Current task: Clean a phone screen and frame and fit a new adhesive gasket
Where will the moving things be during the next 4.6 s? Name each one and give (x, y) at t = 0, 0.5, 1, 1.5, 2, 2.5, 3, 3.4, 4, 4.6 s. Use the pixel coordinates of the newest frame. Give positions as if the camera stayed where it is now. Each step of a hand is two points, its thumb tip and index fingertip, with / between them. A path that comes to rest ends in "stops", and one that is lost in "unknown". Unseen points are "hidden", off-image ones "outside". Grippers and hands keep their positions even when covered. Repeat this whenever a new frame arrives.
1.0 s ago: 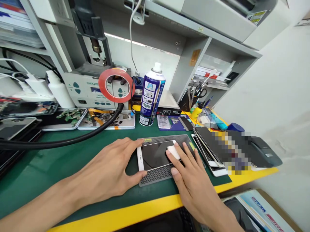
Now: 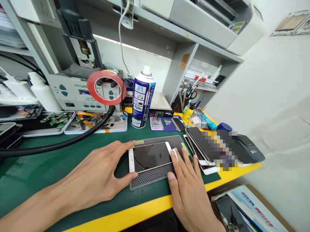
small white cleaning wipe: (174, 153) (167, 145) (175, 156) (174, 152) (166, 145) (159, 142) (161, 142) (136, 152) (135, 157) (136, 143)
right hand: (170, 174)/(170, 153) (170, 165)/(167, 147) (181, 177)/(174, 157) (182, 160)/(173, 153) (167, 162)/(164, 144) (159, 164)/(157, 145) (159, 161)/(158, 144) (139, 180)/(134, 156) (141, 179)/(132, 159) (140, 167)/(134, 150)

